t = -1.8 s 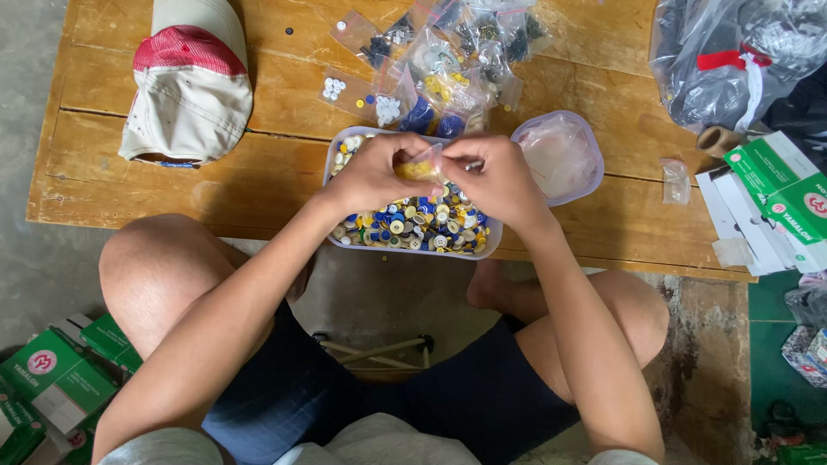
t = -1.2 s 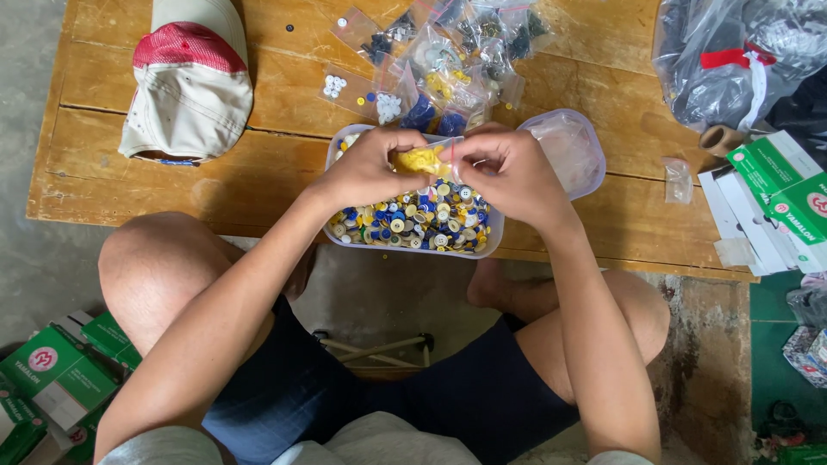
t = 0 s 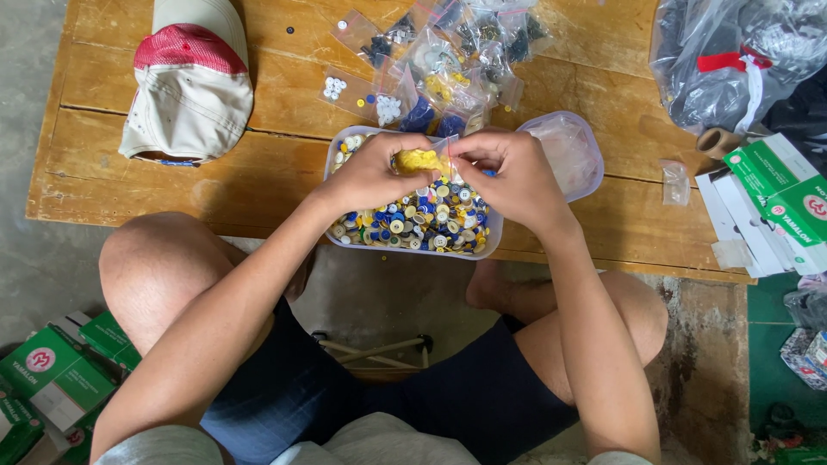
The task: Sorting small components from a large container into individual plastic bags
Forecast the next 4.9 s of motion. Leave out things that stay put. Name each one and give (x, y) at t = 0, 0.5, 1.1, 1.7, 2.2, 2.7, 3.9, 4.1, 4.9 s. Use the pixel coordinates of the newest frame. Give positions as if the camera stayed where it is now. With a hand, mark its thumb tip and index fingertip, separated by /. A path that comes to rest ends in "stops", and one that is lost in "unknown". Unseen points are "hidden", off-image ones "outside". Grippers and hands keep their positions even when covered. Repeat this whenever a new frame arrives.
small zip bag of yellow buttons: (423, 159) (422, 156) (421, 151) (421, 152) (418, 150) (417, 155) (365, 104) (360, 106) (370, 104)
left hand: (432, 177)/(438, 168) (432, 172)/(438, 163) (434, 168)/(436, 159) (434, 167)/(442, 151) (435, 159)/(444, 139) (433, 165)/(443, 152) (393, 91)/(374, 91) (391, 94)/(377, 93) (386, 93)/(381, 95)
right hand: (457, 166)/(445, 152) (452, 162)/(448, 151) (455, 152)/(448, 142) (461, 147)/(452, 139) (463, 150)/(445, 145) (456, 160)/(441, 152) (373, 214)/(355, 197) (401, 213)/(388, 197) (433, 199)/(422, 205)

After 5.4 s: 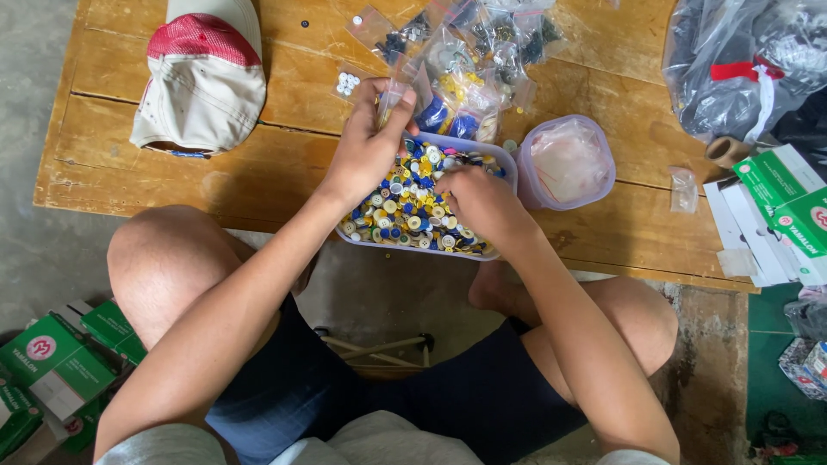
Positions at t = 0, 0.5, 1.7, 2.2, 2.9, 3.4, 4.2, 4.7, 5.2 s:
small zip bag of yellow buttons: (389, 106) (394, 107) (404, 122) (411, 135) (406, 134) (402, 126) (408, 132) (415, 151) (423, 161)
few small yellow buttons: hidden hidden hidden (439, 162) (451, 157) (443, 150) (451, 152) (461, 134) (480, 146)
left hand: (410, 95)/(405, 95) (417, 98)/(407, 96) (435, 115)/(414, 105) (432, 149)/(433, 126) (435, 150)/(434, 124) (440, 136)/(429, 117) (426, 146)/(433, 111) (446, 164)/(431, 134) (445, 180)/(440, 146)
right hand: (454, 196)/(437, 192) (429, 216)/(437, 209) (408, 203)/(424, 218) (442, 152)/(433, 144) (449, 142)/(434, 139) (447, 144)/(435, 137) (447, 145)/(437, 135) (465, 134)/(457, 125) (471, 153)/(448, 122)

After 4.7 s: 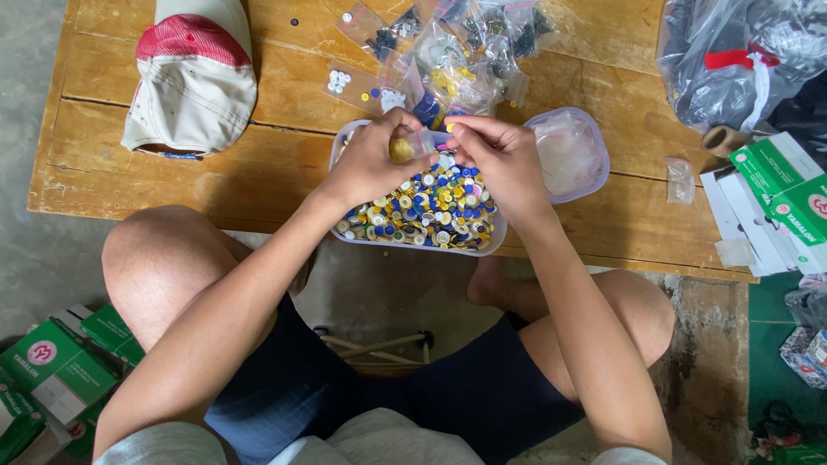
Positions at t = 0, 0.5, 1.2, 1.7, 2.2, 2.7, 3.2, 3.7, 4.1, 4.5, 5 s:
small zip bag of yellow buttons: (404, 147) (414, 157) (415, 137) (385, 106) (386, 137) (395, 147) (411, 155) (398, 127) (410, 141) (434, 113) (429, 140)
few small yellow buttons: (451, 129) (469, 141) hidden hidden hidden hidden hidden hidden hidden hidden hidden
small yellow button: hidden hidden hidden hidden (399, 173) (425, 151) hidden hidden hidden hidden hidden
left hand: (436, 160)/(421, 130) (436, 176)/(431, 142) (429, 149)/(429, 128) (403, 98)/(404, 102) (394, 152)/(385, 127) (414, 163)/(405, 140) (433, 171)/(430, 148) (416, 117)/(430, 106) (438, 139)/(431, 123) (457, 121)/(455, 102) (441, 161)/(446, 129)
right hand: (454, 129)/(447, 120) (460, 148)/(436, 117) (459, 135)/(450, 118) (399, 186)/(401, 169) (397, 179)/(395, 171) (428, 156)/(423, 149) (439, 152)/(423, 135) (467, 177)/(464, 172) (457, 189)/(456, 176) (474, 201)/(472, 198) (449, 187)/(448, 182)

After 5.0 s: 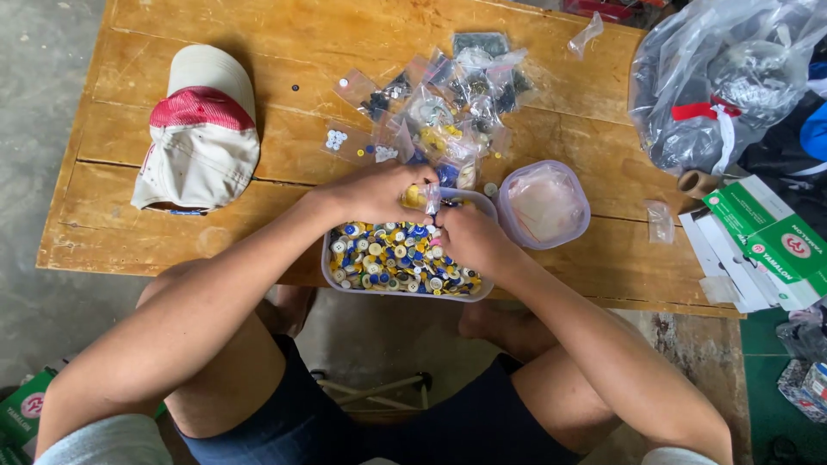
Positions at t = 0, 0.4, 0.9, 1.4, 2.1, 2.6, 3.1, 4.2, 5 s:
small zip bag of yellow buttons: (419, 196) (395, 181) (407, 193) (399, 196) (395, 202) (391, 197) (383, 194) (407, 192) (401, 204)
pinch of yellow buttons: hidden hidden hidden hidden hidden hidden hidden (416, 216) (420, 200)
left hand: (430, 216)/(434, 186) (409, 198)/(412, 172) (426, 208)/(420, 189) (417, 213)/(404, 202) (415, 208)/(400, 197) (403, 219)/(403, 188) (389, 214)/(395, 186) (406, 209)/(419, 191) (413, 225)/(419, 202)
right hand: (440, 234)/(439, 229) (441, 243)/(447, 235) (437, 218)/(428, 209) (441, 238)/(438, 225) (426, 237)/(413, 225) (417, 220)/(416, 220) (394, 251)/(377, 243) (412, 228)/(413, 211) (431, 205)/(426, 193)

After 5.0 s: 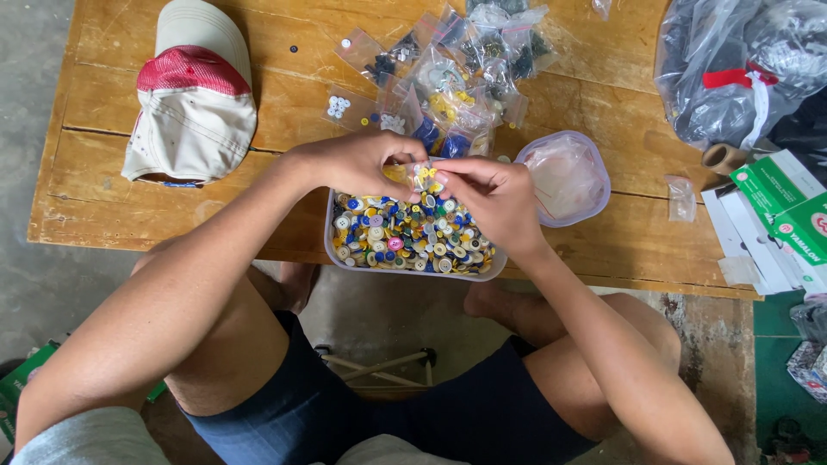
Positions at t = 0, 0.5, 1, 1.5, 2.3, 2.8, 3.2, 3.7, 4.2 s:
small zip bag of yellow buttons: (408, 177) (403, 169) (406, 134) (401, 109) (408, 122) (410, 124) (413, 114) (421, 169) (416, 176)
left hand: (422, 200)/(428, 175) (434, 170)/(440, 161) (420, 91)/(437, 116) (433, 102)/(439, 96) (438, 108)/(450, 98) (438, 106)/(450, 99) (438, 114)/(445, 98) (419, 181)/(436, 138) (412, 192)/(433, 151)
right hand: (441, 178)/(436, 165) (464, 162)/(449, 148) (421, 221)/(411, 195) (404, 220)/(387, 192) (439, 207)/(432, 197) (436, 214)/(424, 201) (425, 221)/(431, 222) (416, 222)/(408, 214) (428, 192)/(421, 184)

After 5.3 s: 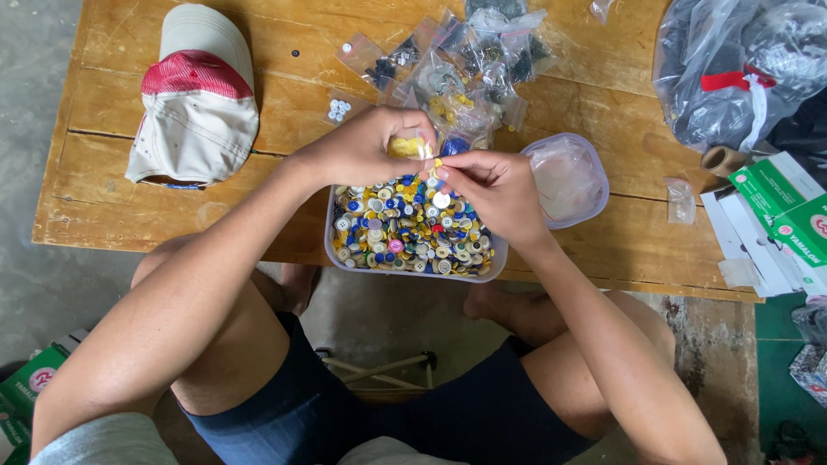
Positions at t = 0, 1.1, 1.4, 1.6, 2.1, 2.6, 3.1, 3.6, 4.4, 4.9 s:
small zip bag of yellow buttons: (410, 147) (422, 169) (405, 133) (412, 130) (409, 130) (413, 133) (417, 138) (417, 151) (419, 148) (414, 143)
pinch of yellow buttons: hidden hidden hidden hidden hidden hidden hidden (413, 192) (439, 174) (439, 174)
left hand: (423, 161)/(437, 153) (445, 179)/(447, 152) (439, 138)/(438, 128) (443, 130)/(440, 127) (442, 130)/(439, 111) (447, 145)/(441, 127) (445, 152)/(440, 134) (436, 176)/(435, 143) (439, 173)/(441, 159) (433, 161)/(439, 145)
right hand: (441, 175)/(437, 161) (462, 149)/(457, 147) (428, 187)/(420, 186) (414, 214)/(406, 206) (457, 198)/(451, 199) (413, 210)/(417, 197) (418, 208)/(408, 197) (415, 198)/(405, 186) (447, 177)/(436, 167) (442, 174)/(434, 162)

